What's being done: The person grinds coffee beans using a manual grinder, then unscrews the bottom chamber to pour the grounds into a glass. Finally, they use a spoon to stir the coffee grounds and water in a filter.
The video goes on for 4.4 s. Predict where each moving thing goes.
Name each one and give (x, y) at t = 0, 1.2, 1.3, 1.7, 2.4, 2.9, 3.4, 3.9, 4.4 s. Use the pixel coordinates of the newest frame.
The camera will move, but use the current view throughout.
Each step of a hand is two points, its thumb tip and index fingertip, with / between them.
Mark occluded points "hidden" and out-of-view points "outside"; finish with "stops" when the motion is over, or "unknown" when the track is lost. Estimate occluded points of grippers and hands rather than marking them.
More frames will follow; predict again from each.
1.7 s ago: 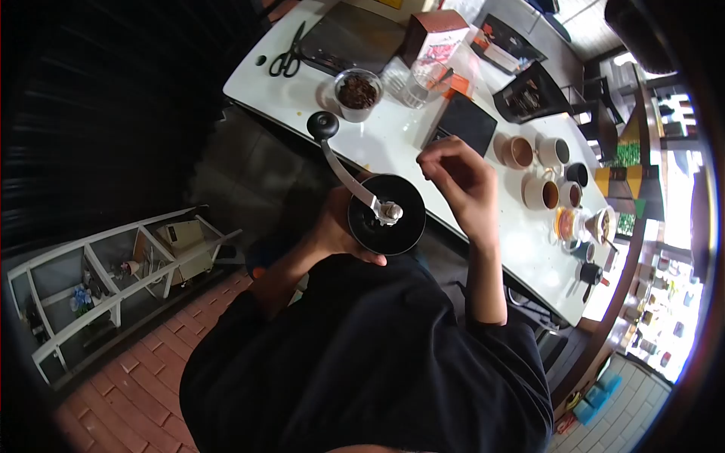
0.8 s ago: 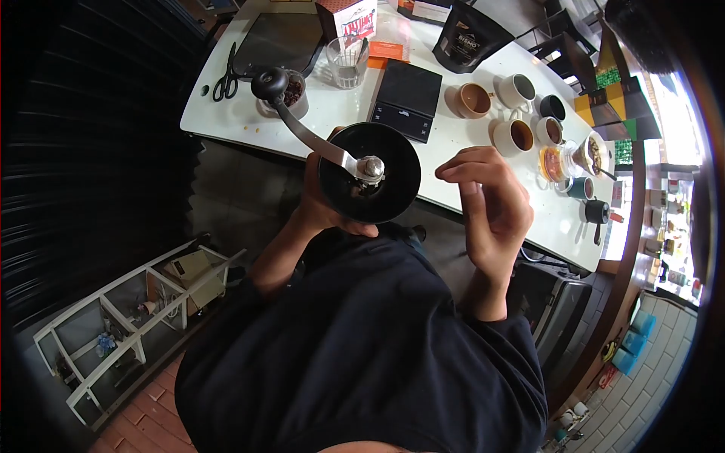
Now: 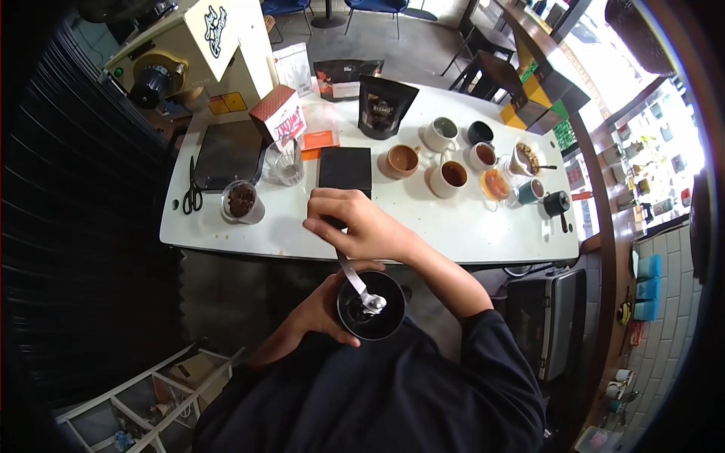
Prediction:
black manual coffee grinder: (370, 305) (386, 294) (355, 280) (390, 267) (387, 281) (364, 259) (386, 276) (366, 263) (398, 283)
left hand: (365, 353)/(381, 272) (391, 339)/(392, 264) (350, 302)/(363, 254) (397, 295)/(376, 244) (394, 318)/(387, 251) (376, 288)/(367, 240) (398, 312)/(382, 250) (363, 280)/(370, 243) (390, 323)/(407, 254)
right hand: (310, 228)/(322, 222) (347, 226)/(337, 213) (379, 213)/(372, 209) (361, 360)/(340, 345) (409, 215)/(404, 214) (424, 306)/(421, 297) (303, 269)/(296, 260) (399, 211)/(395, 212) (451, 228)/(442, 221)

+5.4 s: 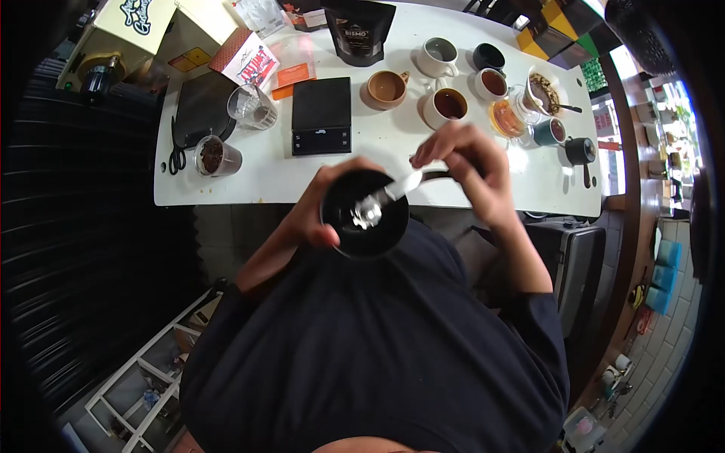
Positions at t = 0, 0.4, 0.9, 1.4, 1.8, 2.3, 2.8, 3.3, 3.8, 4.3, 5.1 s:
black manual coffee grinder: (365, 213) (384, 192) (397, 194) (422, 196) (425, 210) (411, 284) (397, 299) (406, 278) (405, 307) (364, 263) (359, 265)
left hand: (333, 245)/(382, 185) (385, 239)/(395, 169) (423, 221)/(407, 177) (428, 252)/(414, 175) (403, 246)/(414, 182) (397, 333)/(401, 250) (374, 349)/(389, 280) (414, 305)/(408, 272) (397, 343)/(405, 281) (344, 281)/(375, 245) (342, 295)/(370, 256)
right hand: (451, 163)/(435, 160) (461, 126)/(472, 132) (472, 137)/(476, 145) (516, 171)/(518, 171) (536, 238)/(521, 238) (501, 364)/(497, 351) (459, 406)/(465, 391) (404, 385)/(408, 383) (329, 208)/(285, 201) (435, 238)/(418, 228) (418, 203)/(399, 193)

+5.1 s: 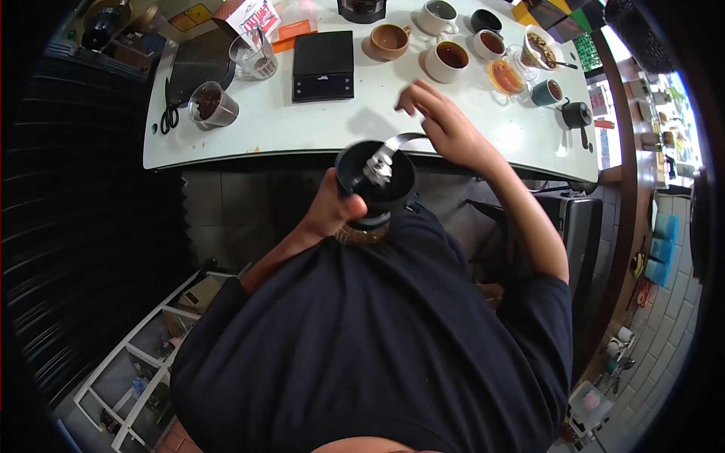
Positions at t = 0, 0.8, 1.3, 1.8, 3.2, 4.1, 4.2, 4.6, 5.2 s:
black manual coffee grinder: (374, 185) (403, 212) (370, 202) (398, 194) (495, 183) (524, 155) (516, 149) (514, 119) (530, 151)
left hand: (359, 207)/(384, 179) (391, 241)/(396, 197) (343, 215)/(382, 198) (382, 214)/(389, 194) (484, 224)/(475, 167) (515, 186)/(503, 139) (526, 186)/(505, 143) (515, 155)/(500, 138) (525, 191)/(510, 149)
right hand: (432, 123)/(414, 111) (274, 177)/(247, 181) (401, 126)/(390, 124) (376, 321)/(372, 323) (557, 184)/(558, 183) (569, 148)/(564, 142) (556, 144)/(552, 140) (563, 189)/(559, 188) (481, 99)/(473, 92)

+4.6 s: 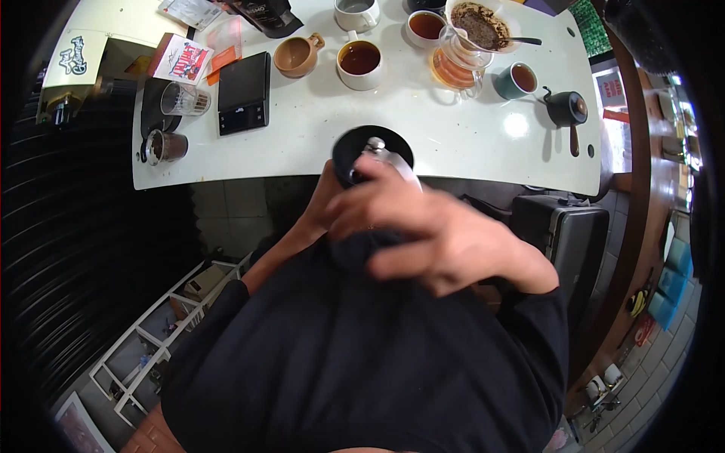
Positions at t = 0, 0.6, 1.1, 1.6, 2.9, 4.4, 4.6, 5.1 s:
black manual coffee grinder: (368, 153) (403, 192) (357, 171) (398, 192) (369, 219) (389, 235) (379, 217) (388, 231)
left hand: (395, 193)/(386, 167) (402, 242)/(402, 180) (363, 207)/(366, 162) (400, 219)/(398, 187) (380, 269)/(376, 212) (380, 273)/(379, 226) (380, 256)/(381, 218) (385, 271)/(387, 211)
right hand: (406, 267)/(384, 270) (295, 147)/(277, 145) (449, 173)/(408, 154) (329, 309)/(297, 296) (386, 126)/(359, 123) (440, 174)/(417, 168) (451, 207)/(427, 196) (466, 222)/(458, 208)

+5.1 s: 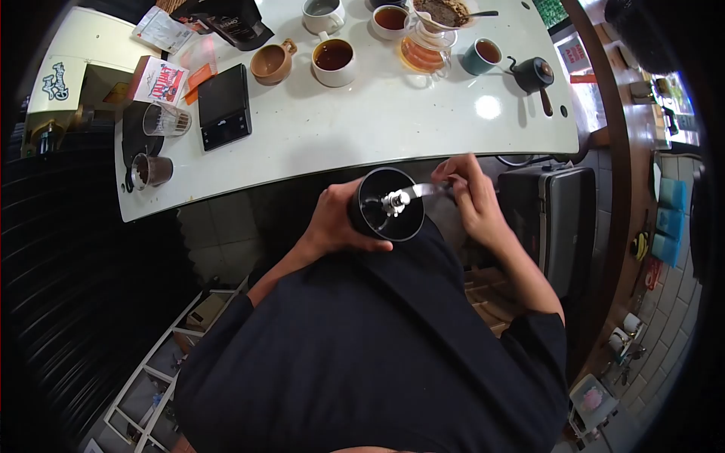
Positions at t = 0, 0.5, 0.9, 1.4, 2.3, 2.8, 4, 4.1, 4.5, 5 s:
black manual coffee grinder: (387, 206) (389, 192) (416, 213) (348, 188) (361, 175) (393, 185) (388, 189) (396, 185) (387, 126) (341, 88)
left hand: (392, 247)/(382, 189) (394, 225)/(381, 190) (408, 249)/(404, 184) (351, 218)/(351, 174) (380, 202)/(345, 157) (411, 239)/(382, 157) (423, 199)/(378, 146) (430, 195)/(387, 143) (429, 181)/(371, 113) (279, 87)/(330, 47)
right hand: (461, 184)/(451, 171) (434, 248)/(429, 227) (317, 175)/(297, 148) (406, 230)/(393, 219) (309, 263)/(313, 257) (252, 105)/(235, 77) (491, 146)/(503, 133) (501, 151)/(514, 136) (480, 183)/(503, 166) (520, 147)/(531, 89)

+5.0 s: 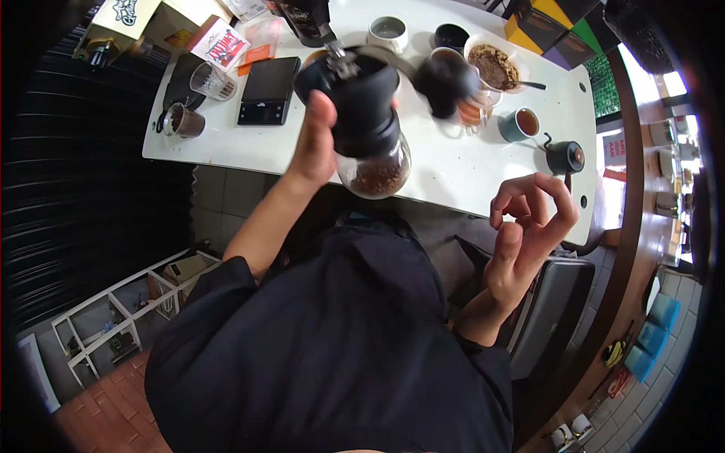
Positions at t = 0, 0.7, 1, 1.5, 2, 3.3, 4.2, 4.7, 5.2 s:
black manual coffee grinder: (362, 119) (283, 18) (312, 54) (285, 77) (194, 88) hidden (303, 140) (296, 132) (357, 152)
left hand: (304, 104)/(370, 76) (175, 35)/outside (308, 104)/(291, 31) (335, 131)/(273, 52) (233, 100)/(190, 48) (322, 160)/(331, 133) (300, 176)/(310, 134) (293, 169)/(319, 135) (353, 190)/(369, 147)
right hand: (501, 226)/(538, 173) (427, 217)/(426, 211) (427, 216)/(426, 207) (399, 189)/(385, 170) (355, 165)/(337, 155) (250, 131)/(252, 113) (295, 124)/(271, 94) (344, 146)/(339, 104) (432, 178)/(429, 142)

